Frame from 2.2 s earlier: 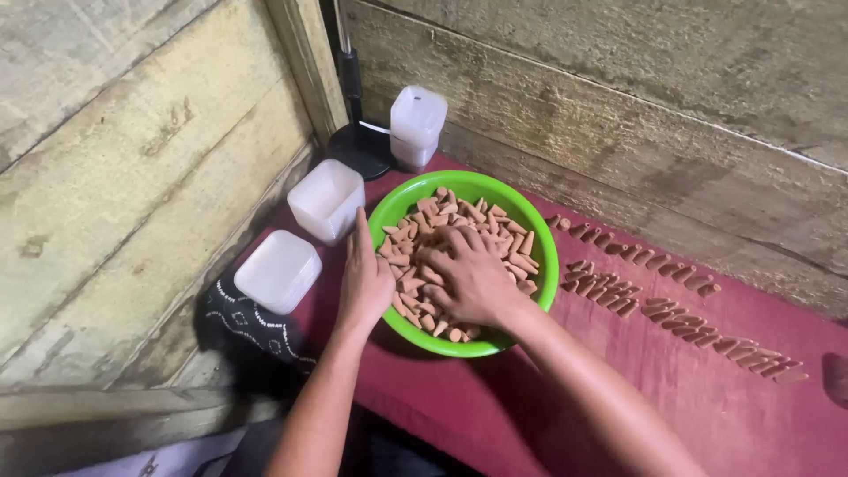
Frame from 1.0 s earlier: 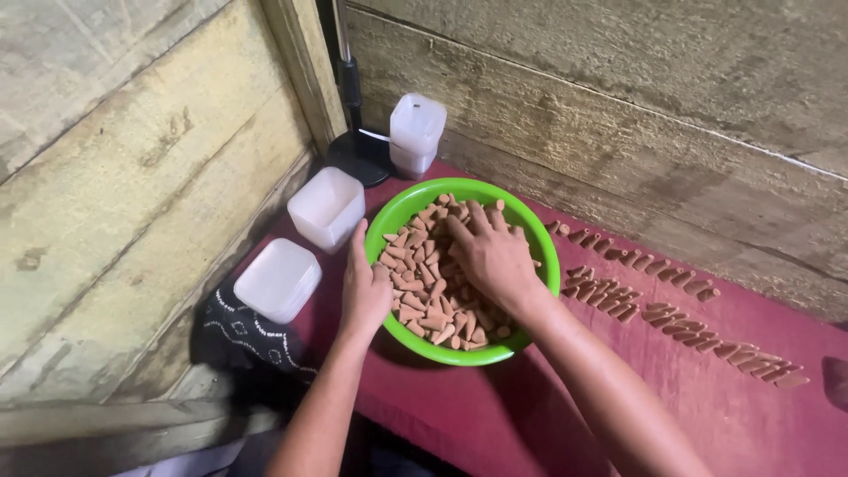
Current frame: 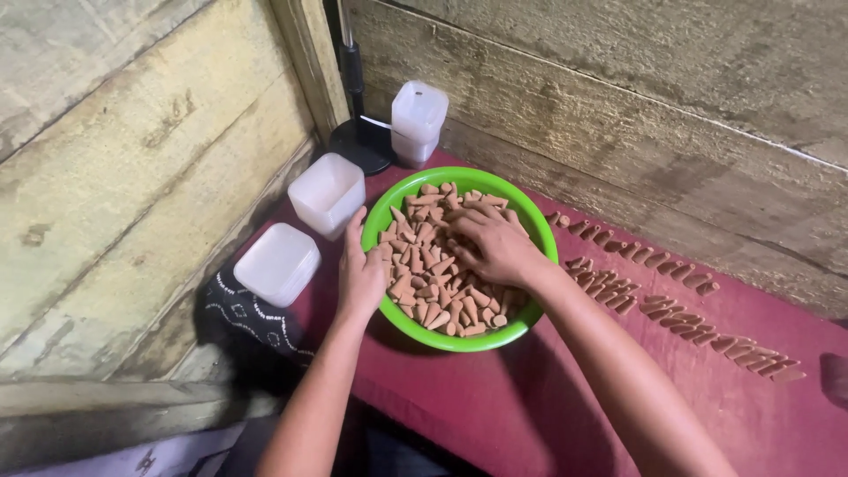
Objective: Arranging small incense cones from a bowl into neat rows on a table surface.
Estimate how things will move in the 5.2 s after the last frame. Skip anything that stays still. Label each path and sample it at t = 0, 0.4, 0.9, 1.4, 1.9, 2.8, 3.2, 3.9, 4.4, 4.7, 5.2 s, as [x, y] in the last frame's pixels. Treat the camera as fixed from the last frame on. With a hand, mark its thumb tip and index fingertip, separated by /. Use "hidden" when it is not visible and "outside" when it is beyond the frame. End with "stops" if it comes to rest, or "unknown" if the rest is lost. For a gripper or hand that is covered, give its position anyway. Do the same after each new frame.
left hand: [369, 253]/[360, 208] [371, 251]/[363, 206] [372, 251]/[369, 209] [375, 248]/[374, 209] [375, 250]/[380, 214] [364, 237]/[370, 209] stops
right hand: [454, 253]/[448, 234] [460, 276]/[465, 271] [413, 264]/[432, 238] [435, 284]/[447, 262] [458, 338]/[444, 257] [390, 258]/[392, 221] [428, 298]/[424, 286] [422, 326]/[396, 299] [438, 236]/[439, 218] [460, 242]/[469, 207] [411, 288]/[401, 262]

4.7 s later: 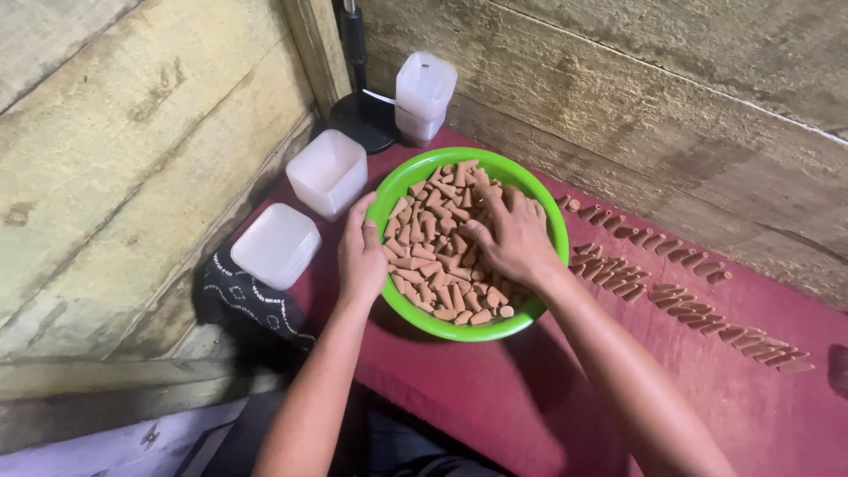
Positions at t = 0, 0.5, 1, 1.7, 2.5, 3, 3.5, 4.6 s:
left hand: [366, 225]/[372, 189] [366, 223]/[372, 190] [367, 223]/[372, 191] [368, 226]/[379, 195] [390, 231]/[395, 200] [411, 170]/[414, 159] [401, 174]/[412, 154] [503, 243]/[495, 210]
right hand: [467, 227]/[477, 190] [415, 275]/[405, 247] [445, 246]/[430, 235] [485, 236]/[477, 220] [479, 239]/[475, 226] [496, 175]/[503, 178] [503, 173]/[512, 181] [508, 171]/[513, 182]

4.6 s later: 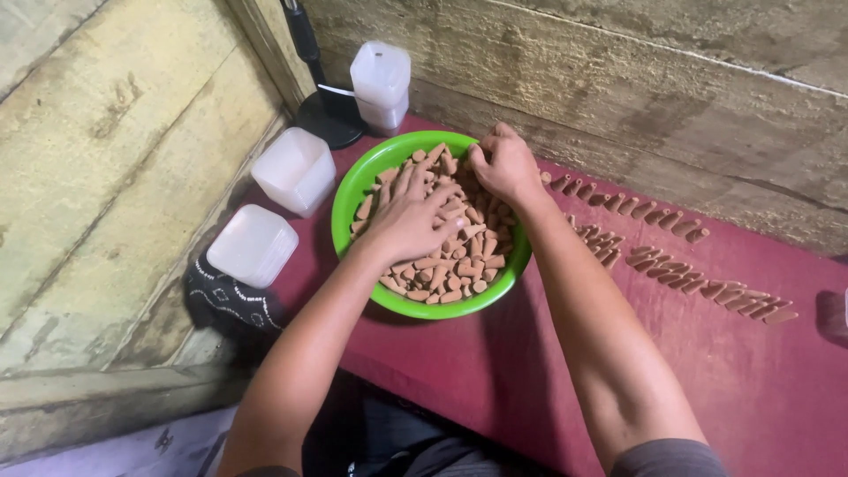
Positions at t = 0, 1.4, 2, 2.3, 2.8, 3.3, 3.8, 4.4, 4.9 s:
left hand: [463, 219]/[455, 188] [473, 204]/[459, 169] [425, 270]/[419, 250] [424, 298]/[437, 269] [449, 250]/[461, 235] [431, 219]/[422, 228] [454, 174]/[455, 167] [464, 181]/[466, 171] [462, 170]/[469, 159]
right hand: [472, 149]/[479, 159] [481, 139]/[488, 158] [480, 140]/[489, 160] [478, 139]/[489, 158] [479, 140]/[489, 158] [482, 141]/[491, 160] [485, 140]/[491, 158] [488, 139]/[494, 155] [489, 143]/[494, 136]

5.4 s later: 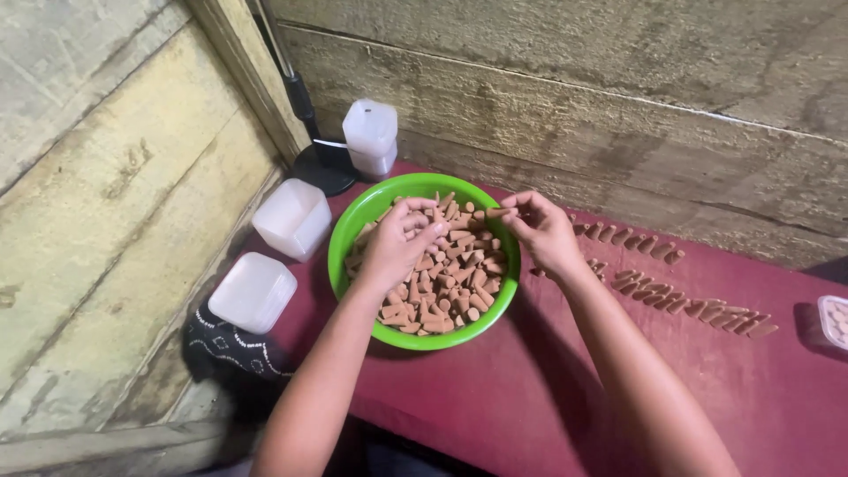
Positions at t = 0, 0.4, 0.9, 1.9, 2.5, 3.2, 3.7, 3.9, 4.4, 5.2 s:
small brown incense cone: [496, 212] [583, 281] [641, 320] [633, 297] hidden hidden [626, 299] stops
small brown incense cone: [431, 216] [446, 257] [549, 286] hidden hidden hidden [615, 295] stops
left hand: [442, 227]/[435, 201] [462, 261]/[463, 242] [563, 296]/[570, 281] [621, 291]/[620, 290] [619, 293]/[614, 289] [618, 297]/[615, 288] [616, 299]/[598, 300] [581, 343]/[570, 346] [417, 361]/[402, 377] [445, 292]/[468, 274]
right hand: [500, 222]/[500, 203] [593, 285]/[594, 268] [651, 325]/[653, 307] [639, 310]/[643, 304] [638, 302]/[646, 300] [637, 300]/[646, 298] [656, 309]/[666, 320] [625, 317]/[643, 336] [509, 309]/[506, 295] [486, 321]/[492, 320]

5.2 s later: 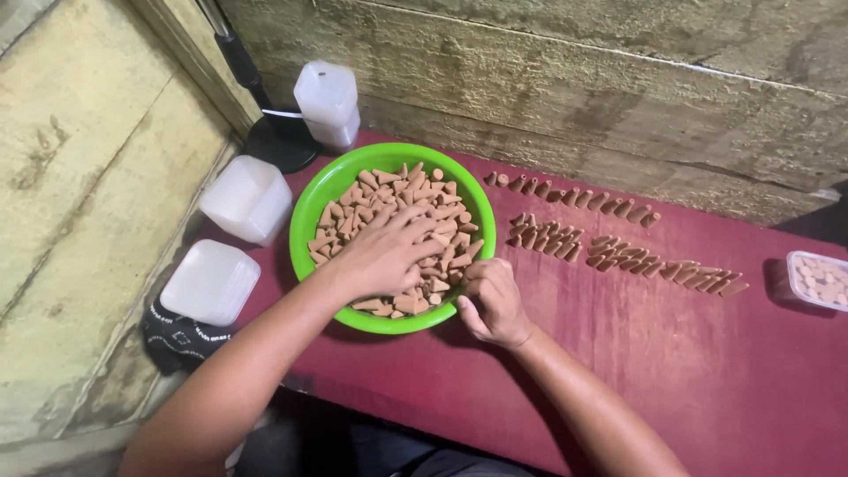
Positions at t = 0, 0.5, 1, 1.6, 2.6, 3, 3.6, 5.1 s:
left hand: [416, 270]/[440, 250] [358, 209]/[363, 182] [312, 209]/[322, 188] [317, 207]/[325, 194] [313, 209]/[318, 186] [310, 223]/[315, 188] [308, 227]/[314, 190] [442, 241]/[447, 203]
right hand: [458, 299]/[465, 297] [452, 296]/[461, 294] [362, 204]/[364, 174] [395, 246]/[402, 226] [395, 214]/[393, 198] [406, 263]/[409, 213] [377, 241]/[376, 232] [469, 204]/[470, 240]

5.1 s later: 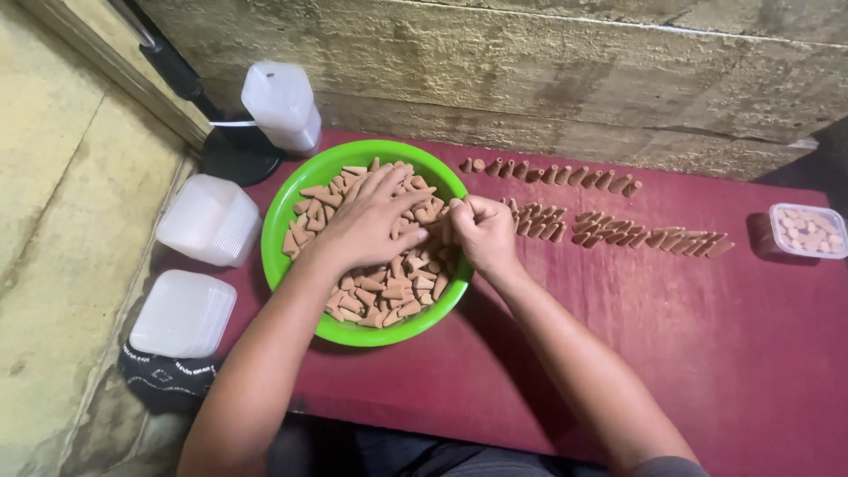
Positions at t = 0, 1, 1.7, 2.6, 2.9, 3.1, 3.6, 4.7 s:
small brown incense cone: hidden hidden [431, 230] [572, 292] [665, 306] [665, 287] [635, 251] [616, 247]
small brown incense cone: hidden hidden [332, 263] [533, 280] [578, 272] [603, 260] hidden [609, 244]
left hand: [424, 241]/[424, 201] [366, 280]/[393, 258] [327, 269]/[343, 250] [540, 287]/[544, 278] [582, 280]/[587, 270] [607, 271]/[610, 263] [607, 245]/[606, 239] [601, 263]/[586, 264]
right hand: [448, 201]/[453, 238] [446, 211]/[457, 239] [425, 229]/[431, 219] [584, 292]/[579, 276] [664, 305]/[667, 292] [668, 288]/[672, 275] [628, 259]/[627, 246] [623, 265]/[632, 266]

